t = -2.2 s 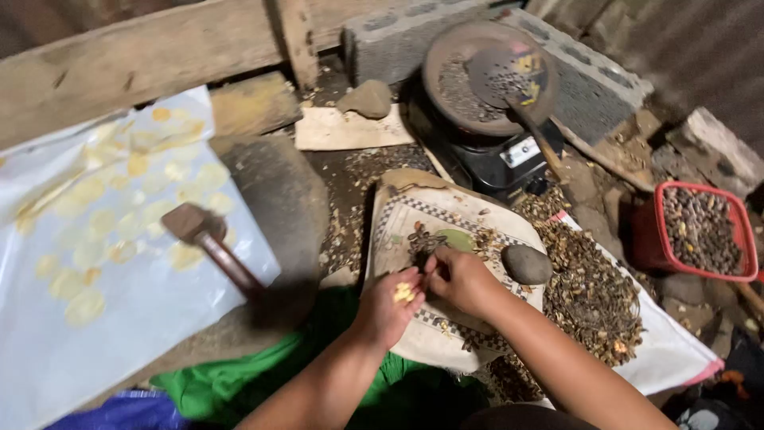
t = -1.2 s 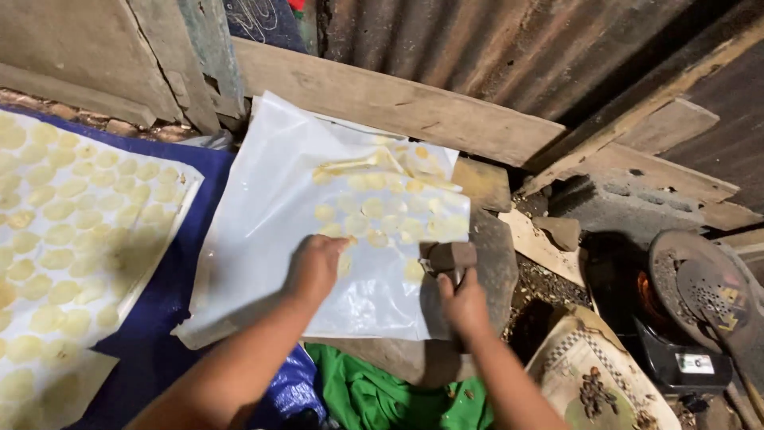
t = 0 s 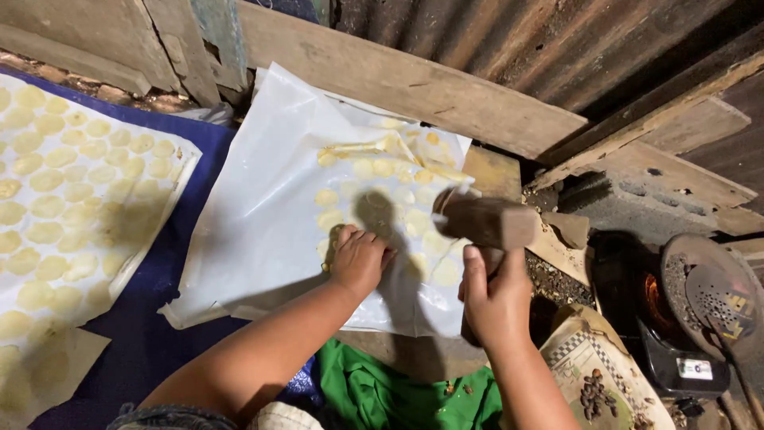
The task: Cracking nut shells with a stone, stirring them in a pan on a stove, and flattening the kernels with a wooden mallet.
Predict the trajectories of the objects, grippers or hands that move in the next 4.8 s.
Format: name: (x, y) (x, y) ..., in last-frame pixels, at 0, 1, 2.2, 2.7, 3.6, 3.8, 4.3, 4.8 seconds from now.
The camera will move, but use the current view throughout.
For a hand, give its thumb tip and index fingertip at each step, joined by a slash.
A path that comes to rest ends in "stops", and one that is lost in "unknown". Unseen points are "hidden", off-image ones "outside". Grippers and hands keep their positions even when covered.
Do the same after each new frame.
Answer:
mallet with brown handle: (489, 236) (410, 256) (422, 242) (430, 269) (427, 250) (451, 275) (400, 279) (451, 306)
white plastic sheet with flattened kernels: (328, 215) (328, 215) (328, 215) (328, 215) (328, 215) (328, 215) (337, 223) (357, 210)
left hand: (390, 251)/(385, 250) (358, 256)/(350, 246) (352, 255)/(350, 250) (362, 270)/(357, 263) (348, 266)/(359, 258) (363, 272)/(372, 252) (345, 280)/(344, 230) (364, 255)/(368, 240)
right hand: (458, 257)/(474, 262) (404, 272)/(423, 266) (411, 262)/(434, 267) (418, 288)/(423, 288) (426, 275)/(444, 278) (438, 294)/(430, 304) (387, 300)/(412, 295) (440, 315)/(465, 310)

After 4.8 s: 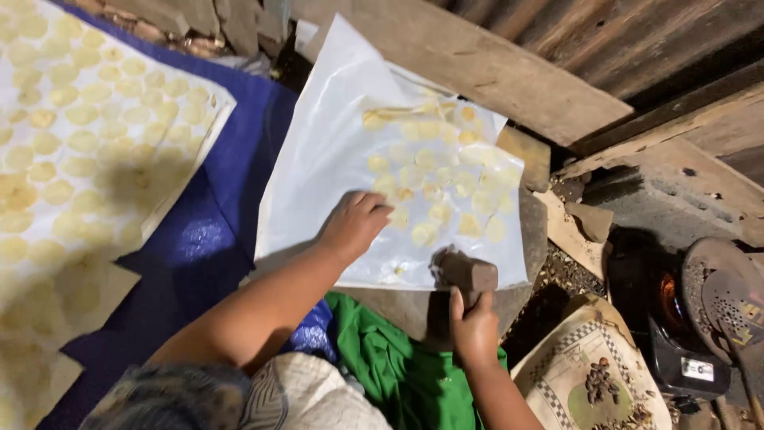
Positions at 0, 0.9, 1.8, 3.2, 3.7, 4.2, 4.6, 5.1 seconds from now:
mallet with brown handle: (469, 281) (444, 257) (438, 254) (438, 254) (438, 254) (438, 254) (438, 248) (443, 241)
left hand: (386, 225)/(390, 211) (366, 226)/(369, 212) (375, 244)/(372, 209) (362, 220)/(370, 205) (361, 222)/(366, 207) (362, 229)/(373, 217) (368, 235)/(371, 223) (376, 232)/(376, 223)
right hand: (453, 290)/(477, 287) (471, 252)/(457, 255) (490, 236)/(495, 231) (515, 255)/(518, 255) (536, 246)/(536, 252) (386, 235)/(390, 233) (434, 260)/(460, 254) (433, 255)/(456, 252)

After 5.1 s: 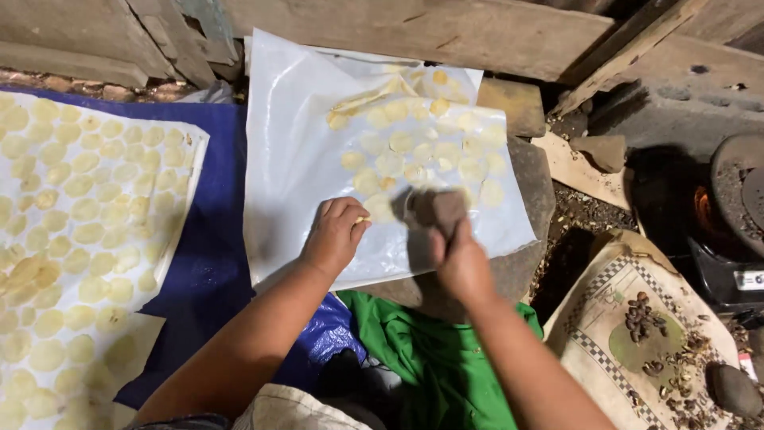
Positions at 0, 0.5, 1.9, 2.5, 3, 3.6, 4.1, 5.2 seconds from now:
mallet with brown handle: (442, 217) (516, 241) (463, 240) (522, 262) (478, 233) (441, 245) (423, 260) (434, 230)
left hand: (369, 226)/(367, 217) (415, 228)/(409, 224) (366, 266)/(365, 256) (418, 254)/(427, 232) (346, 270)/(345, 248) (387, 260)/(394, 244) (349, 231)/(354, 210) (370, 246)/(353, 204)
right hand: (433, 235)/(457, 225) (492, 250)/(487, 251) (455, 254)/(476, 245) (497, 282)/(497, 262) (457, 256)/(481, 249) (438, 260)/(460, 255) (422, 270)/(444, 264) (428, 255)/(450, 252)

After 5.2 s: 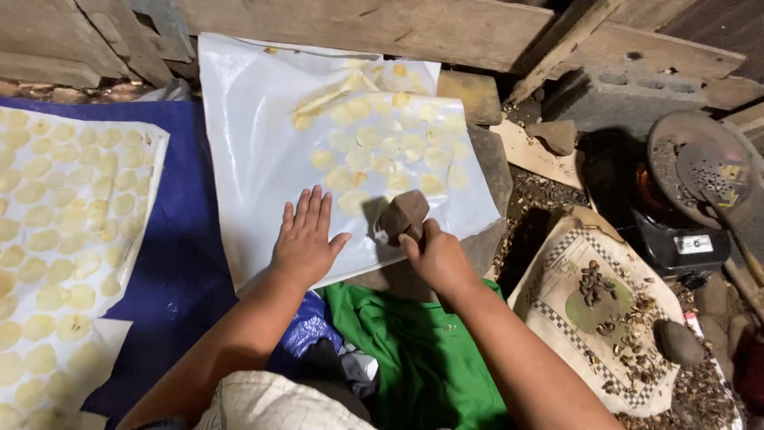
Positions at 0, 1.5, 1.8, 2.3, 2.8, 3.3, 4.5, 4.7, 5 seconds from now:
mallet with brown handle: (408, 222) (462, 249) stops
round dark stone: (678, 343) (678, 343) (678, 343) (678, 343) (678, 343) (678, 343) (666, 372) (662, 379) (638, 349)
perforated metal skimmer: (714, 193) (714, 193) (714, 193) (733, 225) (691, 235) outside outside stops
left hand: (347, 243)/(327, 202) (448, 289)/(499, 252) (598, 337)/(622, 320) (628, 409)/(649, 370) (623, 407)/(642, 368) (624, 408)/(645, 370) (635, 353)/(634, 343) (639, 352)/(636, 333) (626, 334)/(631, 325)
right hand: (404, 247)/(426, 243) (739, 291)/(736, 295) (683, 359)/(678, 349) (760, 297)/outside (735, 287)/(721, 282) outside (681, 379)/(699, 361) (705, 382)/(684, 374) (669, 371)/(686, 357)

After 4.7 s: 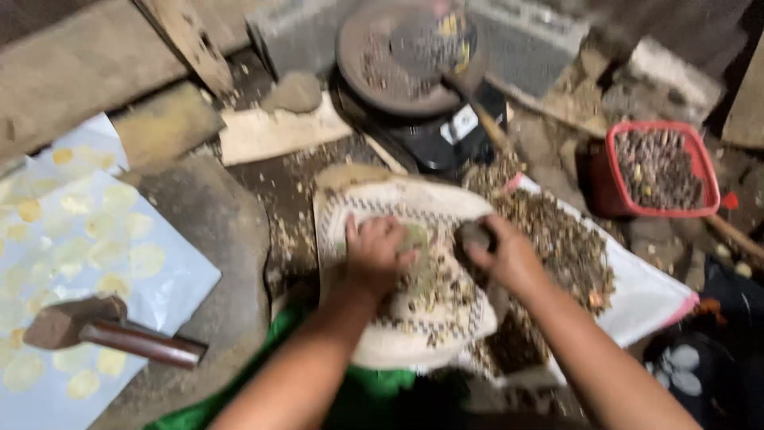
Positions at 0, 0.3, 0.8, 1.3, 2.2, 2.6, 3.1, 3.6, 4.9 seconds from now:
round dark stone: (475, 238) (437, 230) (433, 222) (436, 247) (433, 239) (423, 224) (433, 238) (416, 229) (414, 225)
left hand: (414, 249)/(402, 232) (393, 241)/(392, 230) (393, 239)/(390, 229) (403, 246)/(402, 237) (399, 248)/(395, 236) (391, 245)/(386, 227) (400, 250)/(397, 240) (386, 244)/(386, 227) (384, 258)/(381, 236)
right hand: (475, 236)/(468, 233) (439, 251)/(448, 224) (427, 229)/(438, 210) (423, 250)/(432, 224) (425, 259)/(429, 239) (421, 233)/(425, 206) (426, 249)/(436, 224) (410, 251)/(407, 221) (417, 243)/(419, 211)

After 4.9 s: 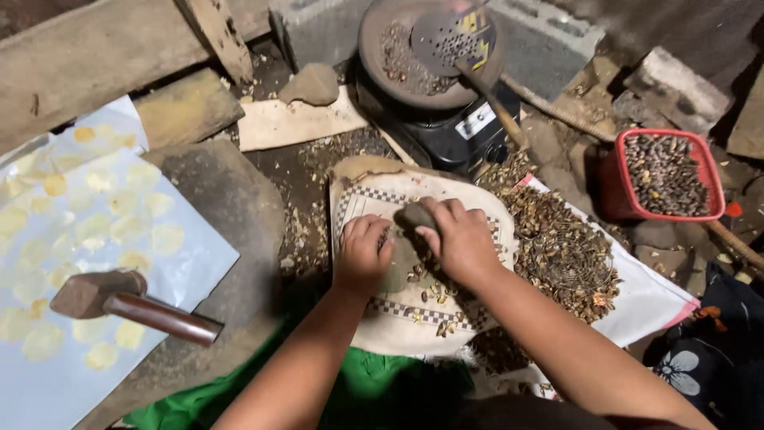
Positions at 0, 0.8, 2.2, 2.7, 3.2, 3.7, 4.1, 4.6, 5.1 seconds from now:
round dark stone: (418, 217) (428, 227) (418, 219) (416, 227) (410, 228) (400, 229) (420, 211) (453, 210) (453, 210)
left hand: (390, 246)/(388, 225) (405, 239)/(401, 230) (389, 236)/(389, 221) (400, 242)/(395, 225) (383, 239)/(383, 228) (378, 231)/(383, 209) (372, 237)/(378, 211) (347, 229)/(355, 207) (345, 305)/(351, 288)
right hand: (423, 231)/(427, 201) (425, 241)/(432, 221) (416, 227)/(425, 208) (421, 236)/(425, 209) (413, 237)/(414, 220) (405, 238)/(402, 214) (417, 212)/(429, 193) (430, 230)/(414, 208) (352, 308)/(353, 304)

